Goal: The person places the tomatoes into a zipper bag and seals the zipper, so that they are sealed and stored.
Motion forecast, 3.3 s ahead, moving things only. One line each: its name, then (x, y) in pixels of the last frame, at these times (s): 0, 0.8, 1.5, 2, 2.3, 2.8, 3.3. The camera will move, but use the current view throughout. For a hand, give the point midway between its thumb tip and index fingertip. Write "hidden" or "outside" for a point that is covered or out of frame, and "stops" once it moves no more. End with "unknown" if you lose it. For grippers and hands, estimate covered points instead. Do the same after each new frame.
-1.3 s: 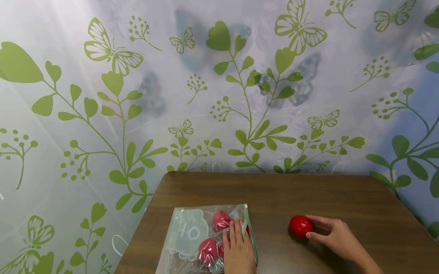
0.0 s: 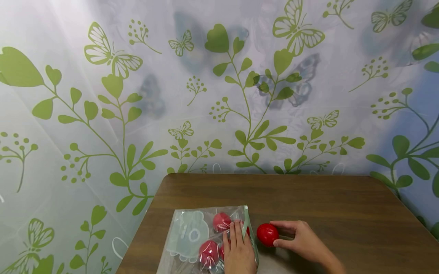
red tomato: (268, 234) (258, 236) (252, 236) (249, 235) (248, 235) (248, 236) hidden
right hand: (275, 233) (264, 235) (256, 236) (251, 236) (252, 235) (249, 236) (245, 235)

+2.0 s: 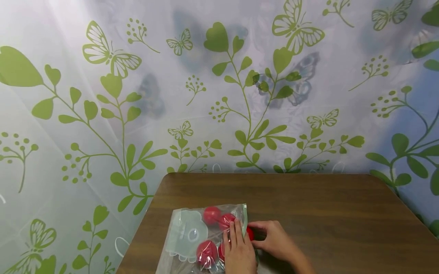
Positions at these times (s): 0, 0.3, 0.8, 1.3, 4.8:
clear zipper bag with green seal: (208, 240) (208, 240) (207, 240) (206, 240) (233, 242)
left hand: (251, 239) (252, 243) (249, 238) (248, 237) (240, 200)

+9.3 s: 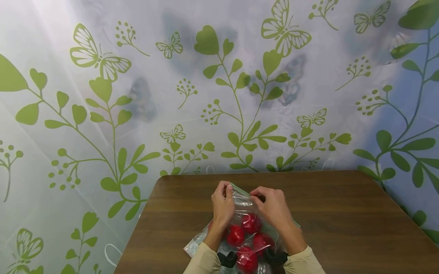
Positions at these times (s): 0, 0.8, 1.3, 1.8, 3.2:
right hand: (254, 198) (272, 209) (286, 214) (298, 220) (299, 220)

